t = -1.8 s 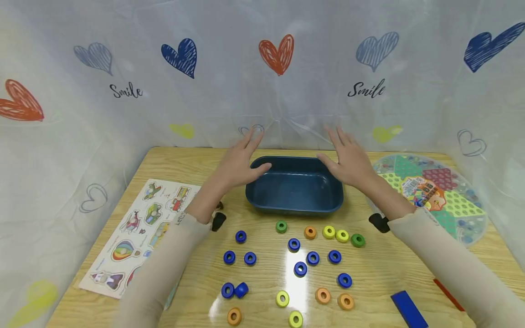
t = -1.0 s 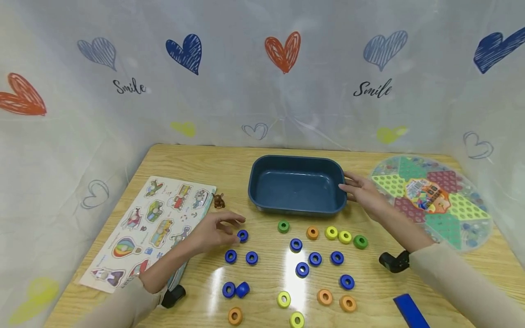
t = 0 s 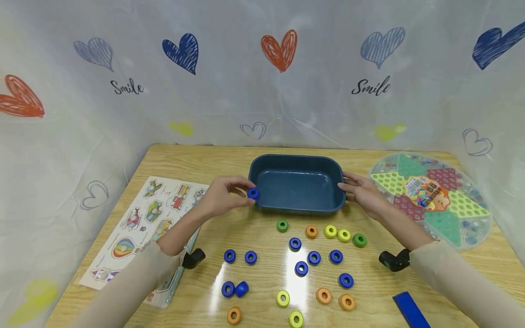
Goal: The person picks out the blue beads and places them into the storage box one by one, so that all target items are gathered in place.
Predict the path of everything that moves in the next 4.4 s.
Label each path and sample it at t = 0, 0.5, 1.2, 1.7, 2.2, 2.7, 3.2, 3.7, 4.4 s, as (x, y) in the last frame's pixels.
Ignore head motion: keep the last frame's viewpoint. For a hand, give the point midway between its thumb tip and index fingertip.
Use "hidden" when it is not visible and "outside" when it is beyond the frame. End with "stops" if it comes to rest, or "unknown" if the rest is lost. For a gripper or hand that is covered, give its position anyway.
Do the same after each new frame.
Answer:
blue ring bead: (253, 194) (269, 166) (272, 187) stops
blue ring bead: (230, 256) (230, 256) (230, 256) (230, 256) (229, 258) (235, 249) (273, 203) (285, 177) (306, 175)
left hand: (252, 196) (269, 168) (263, 169) (238, 209) (233, 261) (238, 251) (276, 206) (287, 178) (274, 185)

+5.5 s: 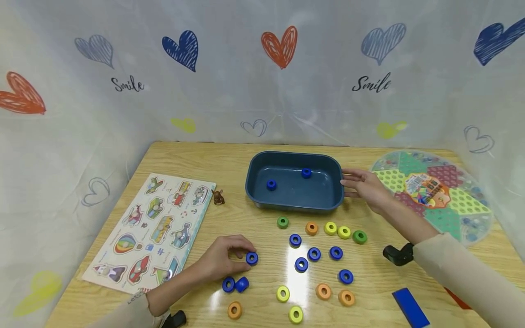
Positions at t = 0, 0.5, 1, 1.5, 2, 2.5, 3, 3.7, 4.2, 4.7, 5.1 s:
blue ring bead: (252, 259) (258, 234) (273, 175) (283, 162) (289, 171) stops
blue ring bead: (228, 284) (228, 284) (228, 284) (228, 284) (228, 284) (228, 284) (228, 284) (229, 286) (229, 270) (244, 201) (271, 173)
left hand: (252, 260) (258, 235) (273, 177) (282, 163) (283, 163) (256, 198) (234, 259) (230, 288) (228, 271) (242, 203) (271, 174)

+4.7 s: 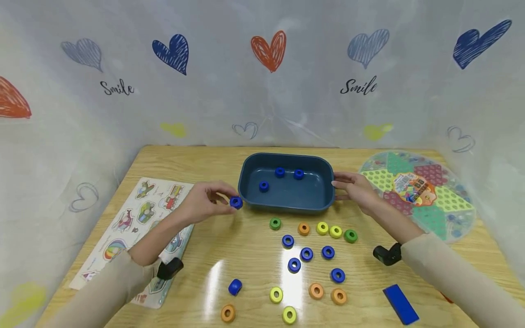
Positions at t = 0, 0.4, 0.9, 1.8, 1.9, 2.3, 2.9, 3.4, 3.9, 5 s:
blue ring bead: (235, 202) (262, 174) (284, 180) stops
blue ring bead: (235, 287) (235, 287) (235, 287) (235, 287) (235, 287) (235, 287) (235, 288) (244, 259) (269, 190) (318, 203)
left hand: (234, 205) (263, 175) (272, 170) (255, 215) (250, 227) (239, 273) (237, 291) (246, 260) (268, 193) (274, 191)

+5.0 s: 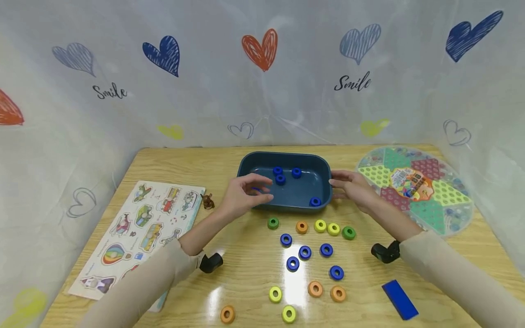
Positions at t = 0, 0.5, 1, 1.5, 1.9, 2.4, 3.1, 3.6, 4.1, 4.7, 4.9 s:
blue ring bead: (285, 240) (285, 240) (289, 248) (289, 226) (276, 173) (269, 168) (261, 198) stops
blue ring bead: (293, 263) (293, 263) (293, 263) (293, 263) (293, 263) (293, 263) (293, 263) (293, 263) (293, 265) (294, 252) (291, 230)
left hand: (270, 191) (288, 238) (290, 252) (289, 229) (276, 176) (269, 169) (273, 182) (287, 241) (295, 267) (295, 256) (292, 233)

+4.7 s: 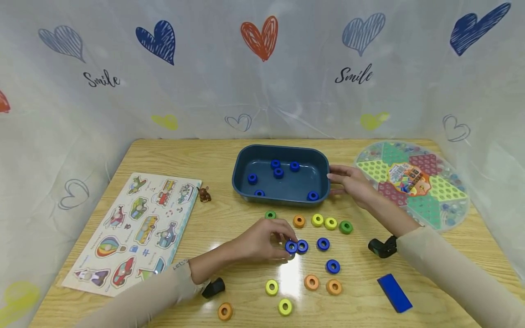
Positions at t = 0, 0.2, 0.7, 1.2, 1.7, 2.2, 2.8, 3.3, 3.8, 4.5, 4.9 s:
blue ring bead: (291, 247) (289, 225) (274, 170) (269, 187) stops
blue ring bead: (303, 246) (303, 246) (303, 246) (303, 246) (303, 246) (303, 246) (304, 256) (294, 216) (266, 169) (264, 179) (264, 179)
left hand: (292, 251) (290, 229) (274, 174) (272, 173) (280, 189) (299, 233) (305, 260) (295, 219) (267, 172) (251, 154) (238, 165)

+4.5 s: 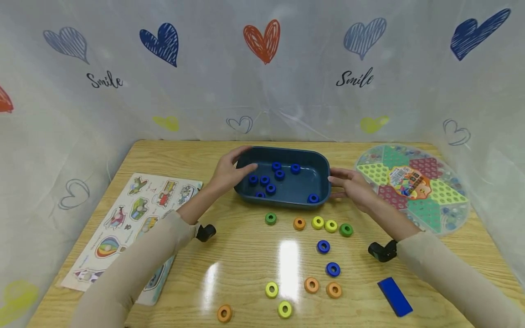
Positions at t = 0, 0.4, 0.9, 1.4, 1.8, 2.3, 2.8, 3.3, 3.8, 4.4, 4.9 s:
blue ring bead: (323, 247) (323, 247) (323, 247) (320, 252) (319, 240) (310, 180) (307, 165) (299, 190) stops
left hand: (253, 156) (239, 166) stops
right hand: (328, 173) (332, 181) (324, 232) (317, 253) (317, 241) (308, 180) (304, 165) (307, 181) (309, 233) (329, 275) (327, 263)

